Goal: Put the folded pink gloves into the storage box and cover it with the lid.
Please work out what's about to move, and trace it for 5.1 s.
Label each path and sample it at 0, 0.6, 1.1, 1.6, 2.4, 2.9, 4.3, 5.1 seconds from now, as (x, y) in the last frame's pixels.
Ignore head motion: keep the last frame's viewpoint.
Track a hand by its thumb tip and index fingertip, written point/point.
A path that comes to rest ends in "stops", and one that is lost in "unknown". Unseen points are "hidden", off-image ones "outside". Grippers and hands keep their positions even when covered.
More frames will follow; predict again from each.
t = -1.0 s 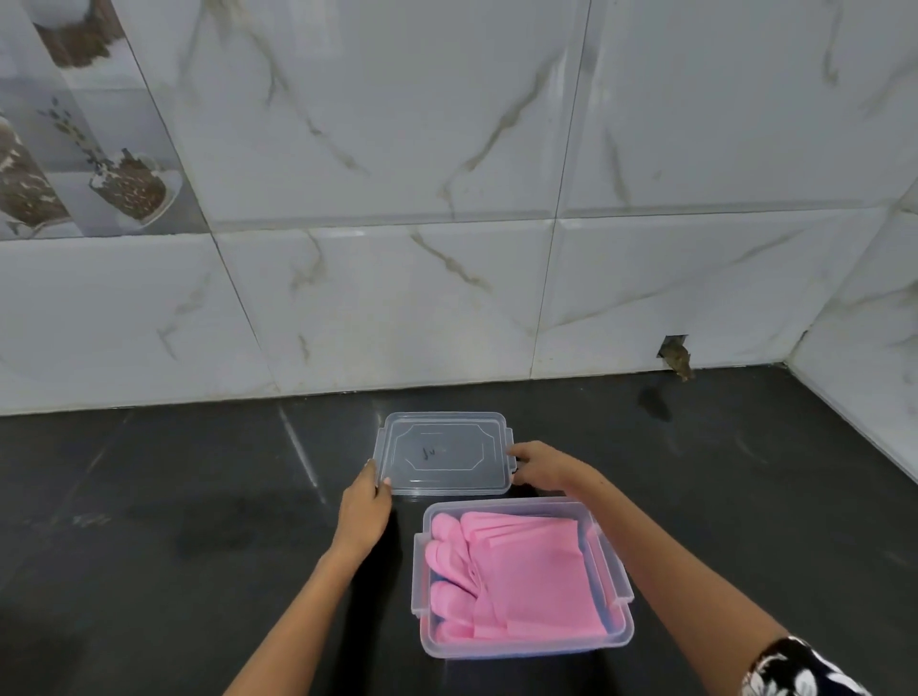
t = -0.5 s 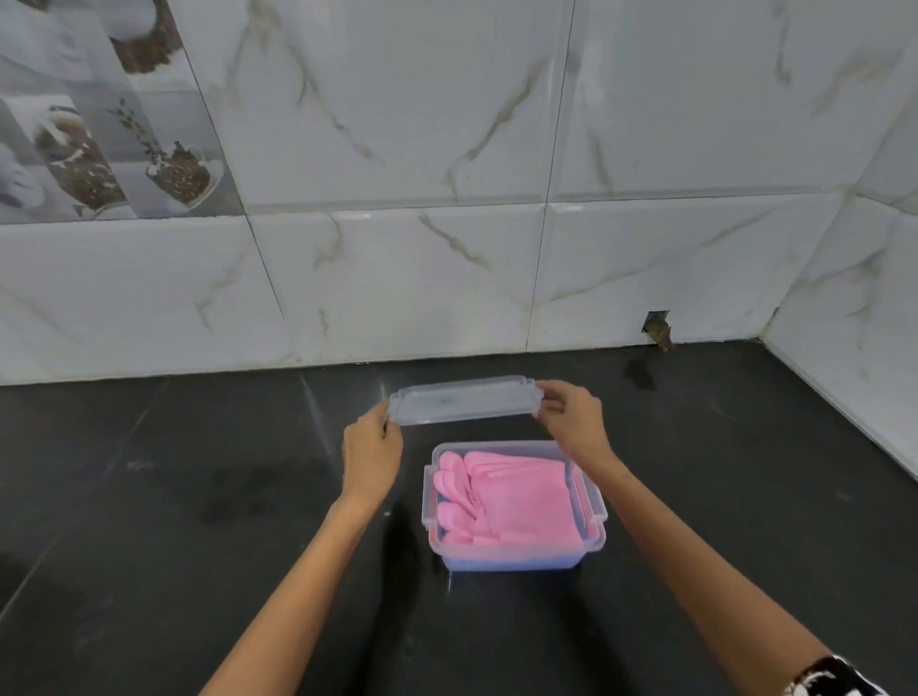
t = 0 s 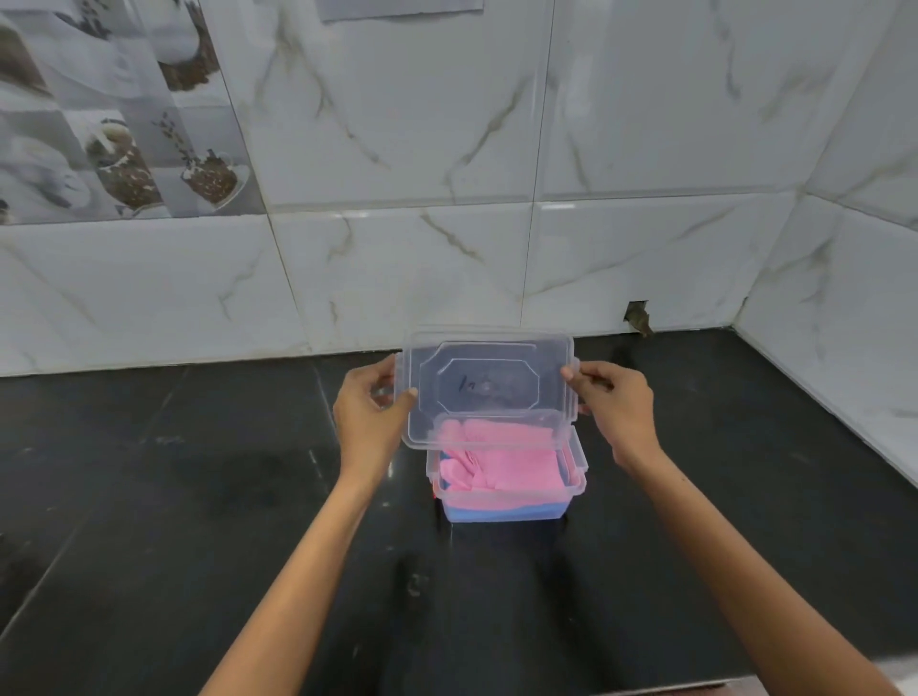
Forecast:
clear plastic lid: (488, 389) (505, 452) (504, 450) (503, 442) (500, 443) (505, 444) (507, 444) (470, 440)
clear storage box with red latches: (505, 471) (505, 471) (505, 471) (505, 471) (503, 462) (508, 461) (509, 461) (472, 456)
left hand: (413, 388)/(405, 353) (443, 447)/(435, 434) (442, 442)/(432, 448) (444, 435)/(439, 435) (443, 432)/(437, 434) (443, 431)/(438, 436) (432, 447)/(427, 421) (437, 447)/(426, 415)
right hand: (565, 369)/(563, 375) (565, 444)/(568, 434) (564, 436)/(578, 457) (563, 438)/(567, 420) (567, 434)/(572, 433) (473, 457)/(474, 406) (460, 465)/(458, 416) (498, 439)/(506, 403)

